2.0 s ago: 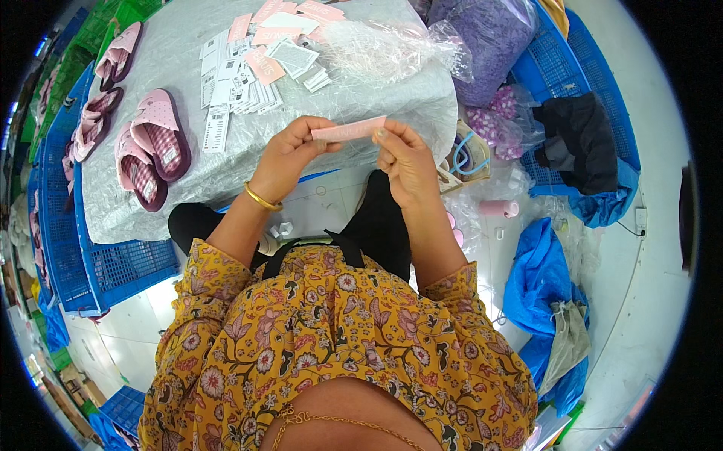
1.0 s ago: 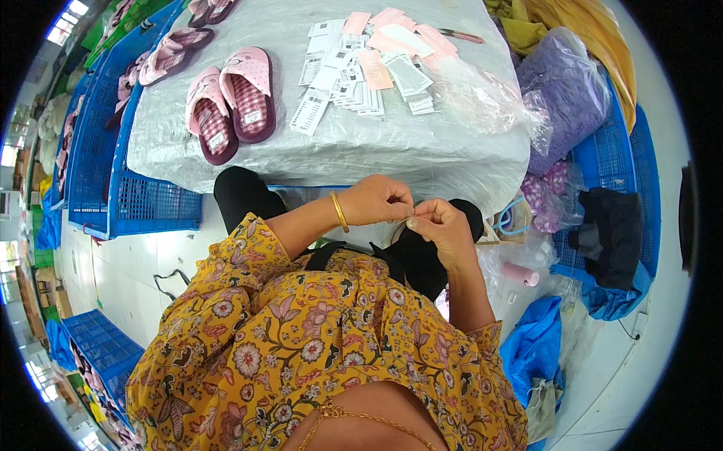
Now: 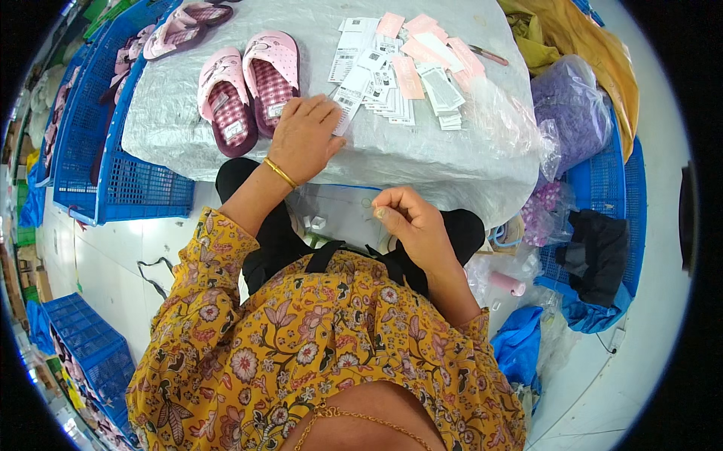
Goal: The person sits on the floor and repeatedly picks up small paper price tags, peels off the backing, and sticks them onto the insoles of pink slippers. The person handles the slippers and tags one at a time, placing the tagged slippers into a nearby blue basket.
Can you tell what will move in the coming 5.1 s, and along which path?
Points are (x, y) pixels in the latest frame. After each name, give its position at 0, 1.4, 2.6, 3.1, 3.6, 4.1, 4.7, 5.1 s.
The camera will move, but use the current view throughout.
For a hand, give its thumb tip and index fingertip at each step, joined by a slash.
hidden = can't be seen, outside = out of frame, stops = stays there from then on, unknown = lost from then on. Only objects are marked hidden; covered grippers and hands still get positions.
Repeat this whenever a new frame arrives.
long white tag with QR code: (342, 112) (335, 173) (344, 172) (353, 165) (350, 174) (360, 177) (374, 191) (396, 205)
left hand: (339, 137)/(342, 110) (340, 167)/(345, 157) (344, 157)/(343, 155) (346, 167)/(345, 161) (350, 179)/(347, 171) (353, 175)/(349, 179) (365, 176)/(360, 174) (407, 86)/(396, 83)
right hand: (380, 212)/(378, 206) (366, 155)/(368, 147) (372, 162)/(378, 150) (369, 165)/(370, 151) (366, 170)/(366, 161) (362, 181)/(363, 172) (379, 187)/(384, 178) (400, 178)/(403, 170)

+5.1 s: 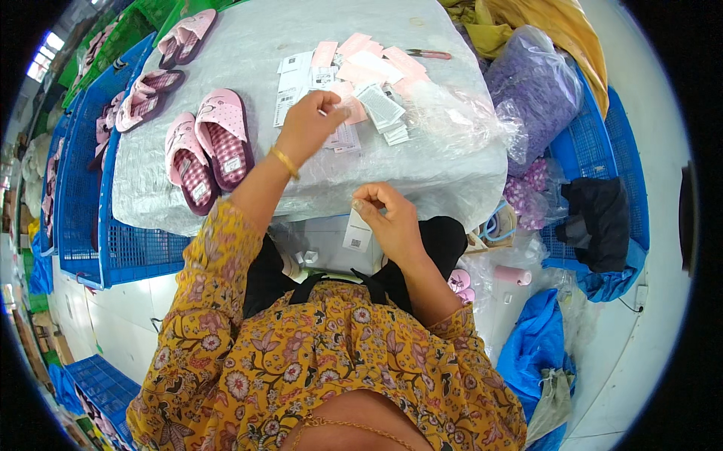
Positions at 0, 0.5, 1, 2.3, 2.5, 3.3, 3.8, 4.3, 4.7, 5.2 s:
long white tag with QR code: (358, 231) (362, 226) (362, 197) (357, 207) (356, 204) (345, 233) (344, 230) (344, 226) (338, 197) (340, 196)
white tag with grey printed panel: (380, 105) (375, 106) (377, 143) (376, 167) (368, 178) (353, 215) (355, 206) (352, 216) (348, 189) (347, 190)
small white tag with QR code: hidden hidden hidden (311, 99) (311, 99) (311, 99) (312, 98) (310, 119) (334, 151) (347, 159)
left hand: (346, 112)/(337, 111) (356, 92)/(350, 98) (356, 142)/(351, 136) (359, 172)/(356, 167) (357, 179)/(359, 177) (351, 200)/(347, 199) (319, 128)/(318, 107) (314, 110)/(305, 108) (329, 141)/(326, 139) (337, 162)/(336, 159)
right hand: (357, 204)/(359, 195) (373, 204)/(374, 197) (379, 165)/(394, 141) (373, 176)/(378, 161) (370, 185)/(375, 173) (360, 209)/(364, 194) (368, 200)/(367, 192) (366, 203)/(366, 195) (352, 163)/(360, 146) (351, 166)/(356, 152)

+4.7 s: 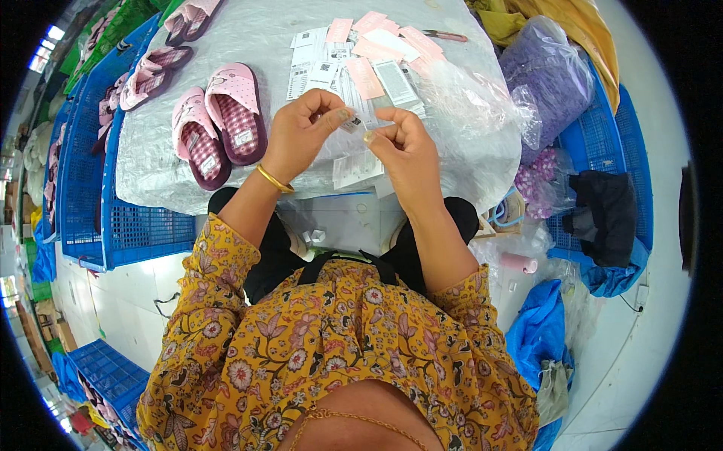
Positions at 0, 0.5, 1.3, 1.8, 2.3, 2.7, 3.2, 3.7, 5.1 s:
long white tag with QR code: (354, 171) (355, 171) (307, 199) (227, 205) (241, 201) (235, 195) (237, 195) hidden (239, 205)
white tag with grey printed panel: (364, 163) (363, 164) (284, 190) (240, 207) (256, 187) (255, 189) (257, 189) (247, 189) (251, 194)
small white tag with QR code: (352, 123) (367, 131) (260, 165) (207, 187) hidden hidden hidden hidden hidden
left hand: (345, 114)/(342, 112) (353, 135)/(352, 132) (300, 168)/(296, 163) (227, 114)/(227, 110) (224, 120)/(232, 115) (226, 120)/(235, 111) (226, 120)/(236, 112) (222, 105)/(225, 102) (214, 142)/(210, 132)
right hand: (369, 137)/(376, 120) (368, 140)/(373, 127) (315, 183)/(319, 174) (237, 150)/(240, 144) (241, 130)/(248, 115) (242, 134)/(248, 118) (239, 129)/(249, 116) (233, 122)/(242, 114) (229, 140)/(224, 120)

